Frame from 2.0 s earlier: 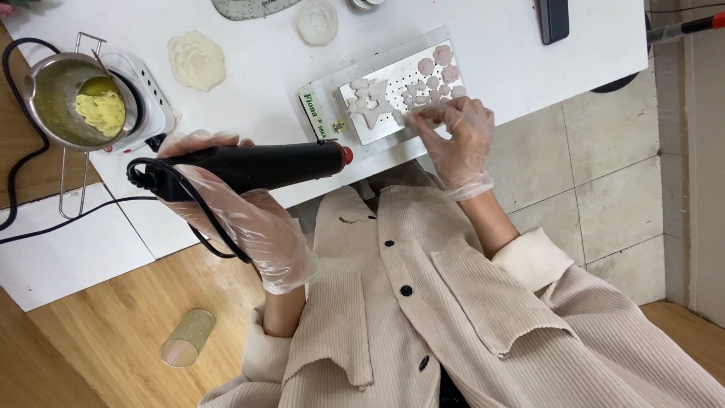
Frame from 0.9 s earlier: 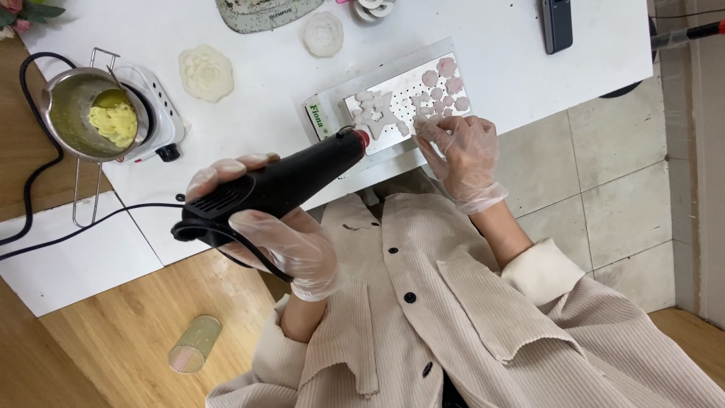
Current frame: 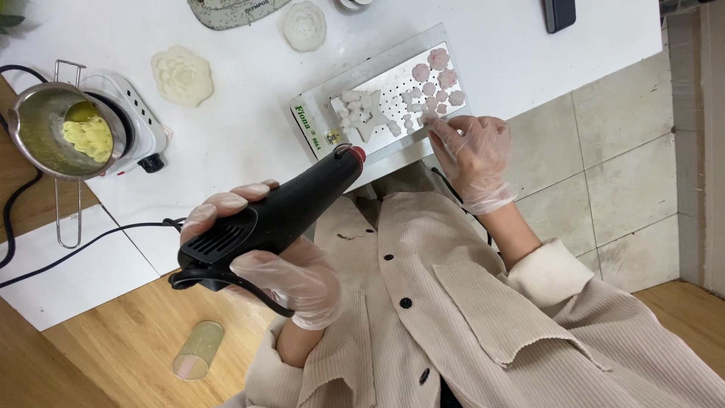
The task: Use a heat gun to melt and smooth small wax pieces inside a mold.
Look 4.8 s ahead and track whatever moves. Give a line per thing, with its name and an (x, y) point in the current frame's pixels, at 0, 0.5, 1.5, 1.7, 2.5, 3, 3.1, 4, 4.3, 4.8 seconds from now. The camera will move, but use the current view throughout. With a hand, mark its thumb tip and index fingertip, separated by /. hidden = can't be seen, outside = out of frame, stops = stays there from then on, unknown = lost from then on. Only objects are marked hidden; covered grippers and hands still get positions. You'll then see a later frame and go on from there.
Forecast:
black heat gun with red nozzle: (272, 219) (254, 221) (282, 220) (290, 222) (297, 221) (298, 221) (297, 220) (303, 221) (299, 224) (298, 227)
small white wax piece: hidden (426, 117) (420, 152) (414, 167) (398, 144) (396, 139) (392, 137) (373, 136) stops
left hand: (250, 259)/(216, 216) (222, 258)/(192, 223) (265, 263)/(228, 220) (281, 266)/(235, 226) (300, 268)/(236, 235) (299, 271)/(240, 237) (298, 271)/(239, 237) (322, 284)/(257, 240) (312, 283)/(252, 242) (314, 289)/(252, 243)
right hand: (433, 135)/(433, 116) (430, 132)/(428, 113) (427, 159)/(437, 150) (420, 169)/(421, 157) (406, 155)/(407, 139) (403, 152)/(403, 133) (400, 151)/(399, 131) (382, 145)/(385, 135) (372, 144)/(376, 136) (371, 146)/(375, 135)

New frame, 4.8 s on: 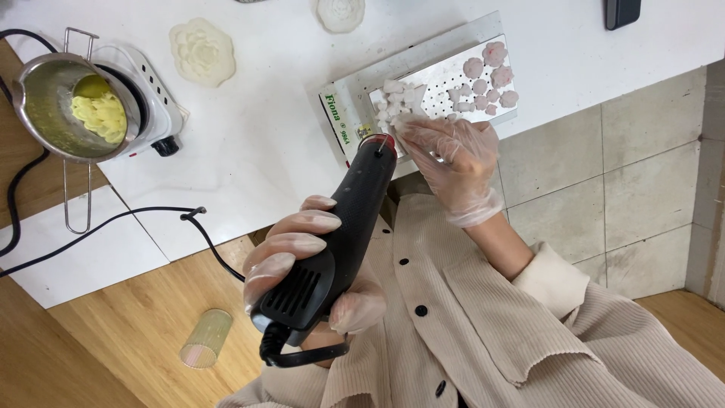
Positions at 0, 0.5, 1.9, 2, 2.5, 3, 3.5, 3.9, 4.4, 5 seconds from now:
black heat gun with red nozzle: (334, 240) (331, 239) (296, 279) (296, 278) (301, 290) (302, 313) (313, 320) (328, 299) (302, 341) (272, 387)
small white wax piece: (398, 125) (396, 121) (411, 108) stops
left hand: (352, 314)/(281, 254) (345, 310)/(277, 253) (300, 344)/(240, 295) (299, 345)/(241, 294) (289, 351)/(259, 300) (295, 377)/(255, 314) (303, 388)/(259, 314) (311, 360)/(269, 294) (285, 395)/(239, 334) outside/(218, 379)
right hand: (404, 139)/(409, 128) (402, 137)/(408, 123) (404, 159)/(430, 163) (403, 159)/(429, 161) (408, 156)/(430, 151) (416, 151)/(432, 142) (440, 126)/(450, 123) (480, 134)/(517, 102) (403, 137)/(421, 43) (397, 154)/(363, 84)

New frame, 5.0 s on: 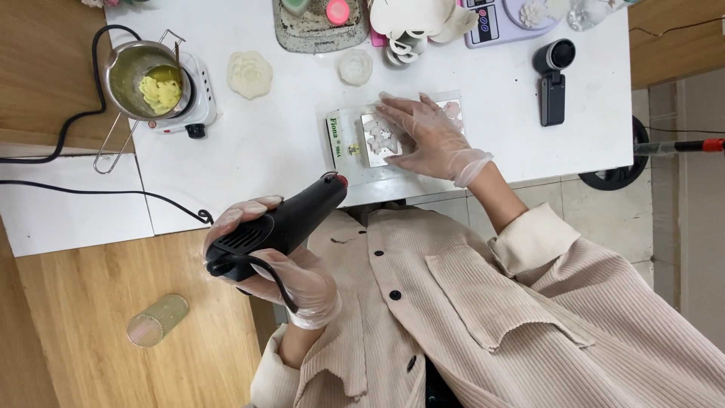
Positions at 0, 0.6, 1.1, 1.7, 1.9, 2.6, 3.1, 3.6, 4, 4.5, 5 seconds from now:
black heat gun with red nozzle: (280, 227) (285, 219) (301, 204) (293, 215) (297, 217) (313, 213) (328, 196) (332, 196) (336, 191) (346, 193) (347, 184)
small white rectangular wax piece: (430, 144) (430, 144) (408, 157) (388, 160) (375, 161) (397, 169) (424, 172) (413, 177) (412, 181) (413, 194) (412, 194)
left hand: (265, 245)/(239, 220) (260, 244)/(238, 215) (270, 231)/(249, 195) (272, 236)/(249, 207) (278, 234)/(252, 211) (291, 234)/(259, 207) (311, 213)/(280, 188) (317, 206)/(283, 186) (320, 207)/(289, 181) (325, 220)/(302, 191) (324, 206)/(298, 175)
right hand: (391, 161)/(377, 103) (435, 184)/(437, 155) (412, 175)/(407, 155) (390, 176)/(393, 156) (380, 175)/(380, 155) (398, 181)/(402, 162) (419, 184)/(430, 170) (408, 189)/(415, 170) (412, 190)/(413, 175) (419, 200)/(416, 189) (413, 204)/(416, 193)

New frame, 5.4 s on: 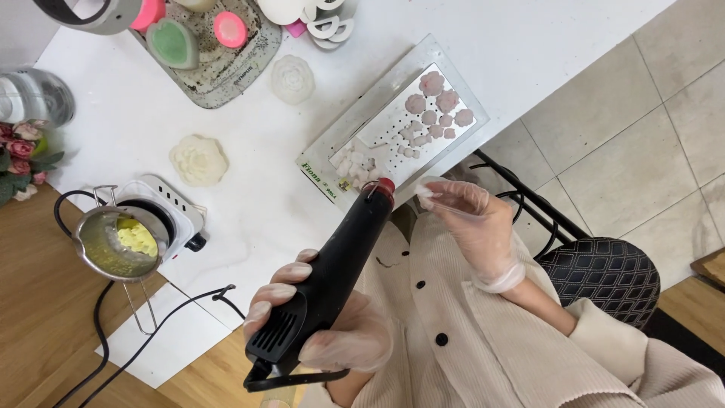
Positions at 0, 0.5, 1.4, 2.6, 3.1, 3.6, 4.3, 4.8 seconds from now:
black heat gun with red nozzle: (325, 275) (326, 275) (318, 296) (296, 323) (305, 318) (308, 304) (313, 292) (307, 290)
small white rectangular wax piece: (424, 193) (407, 180) (397, 174) (399, 169) (402, 167) (421, 166) (409, 175) (407, 177)
left hand: (310, 336)/(264, 305) (305, 342)/(259, 308) (301, 372)/(264, 331) (273, 386)/(247, 343) (280, 381)/(251, 332) (290, 368)/(257, 320) (308, 355)/(261, 306) (304, 357)/(252, 310)
right hand: (431, 202)/(431, 183) (417, 194)/(418, 176) (400, 184)/(406, 165) (401, 180)/(415, 157) (404, 175)/(411, 160) (425, 177)/(435, 162) (415, 183)/(416, 170) (416, 184)/(416, 171)

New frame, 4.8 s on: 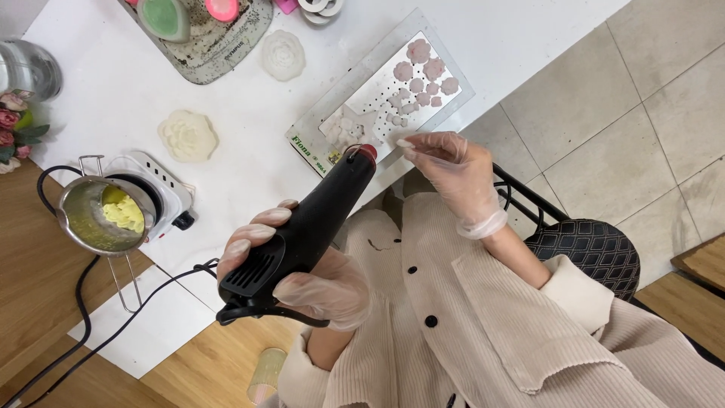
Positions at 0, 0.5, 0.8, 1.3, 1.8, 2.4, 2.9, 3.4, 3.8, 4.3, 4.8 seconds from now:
black heat gun with red nozzle: (301, 228) (303, 232) (299, 236) (289, 244) (287, 241) (270, 237) (256, 230) (253, 227) (256, 224) (266, 220) (296, 218)
small white rectangular wax piece: (404, 144) (391, 145) (384, 150) (378, 139) (377, 135) (373, 118) (373, 118) (373, 118) (373, 118) (405, 117) (415, 175)
left hand: (295, 286)/(245, 248) (296, 288)/(250, 249) (290, 289)/(250, 249) (284, 300)/(241, 258) (285, 292)/(245, 252) (255, 292)/(222, 248) (237, 284)/(215, 244) (236, 277)/(217, 237) (238, 275)/(218, 235) (251, 268)/(223, 226) (274, 257)/(248, 210)
right hand: (414, 154)/(414, 141) (400, 153)/(399, 141) (398, 154)/(400, 144) (395, 144)/(395, 124) (394, 134)/(402, 105) (392, 126)/(397, 103) (380, 115)/(418, 62) (379, 115)/(415, 54) (378, 123)/(398, 91) (406, 126)/(419, 113) (417, 175)/(418, 162)

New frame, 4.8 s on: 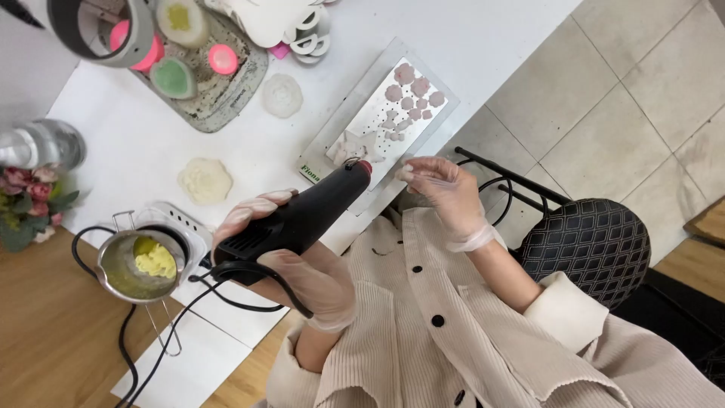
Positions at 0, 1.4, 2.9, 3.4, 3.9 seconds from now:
black heat gun with red nozzle: (294, 221) (321, 207) (294, 239) (278, 256) (263, 285)
small white rectangular wax piece: (406, 171) (400, 158) (398, 162) (386, 153) (386, 153)
left hand: (278, 258)/(251, 222) (307, 243)/(268, 215) (261, 286)/(236, 243) (227, 312)/(219, 277) (213, 346)/(206, 299)
right hand: (409, 172)/(408, 160) (402, 165)/(400, 152) (402, 161)/(435, 153) (393, 154)/(427, 144) (380, 143)/(411, 134)

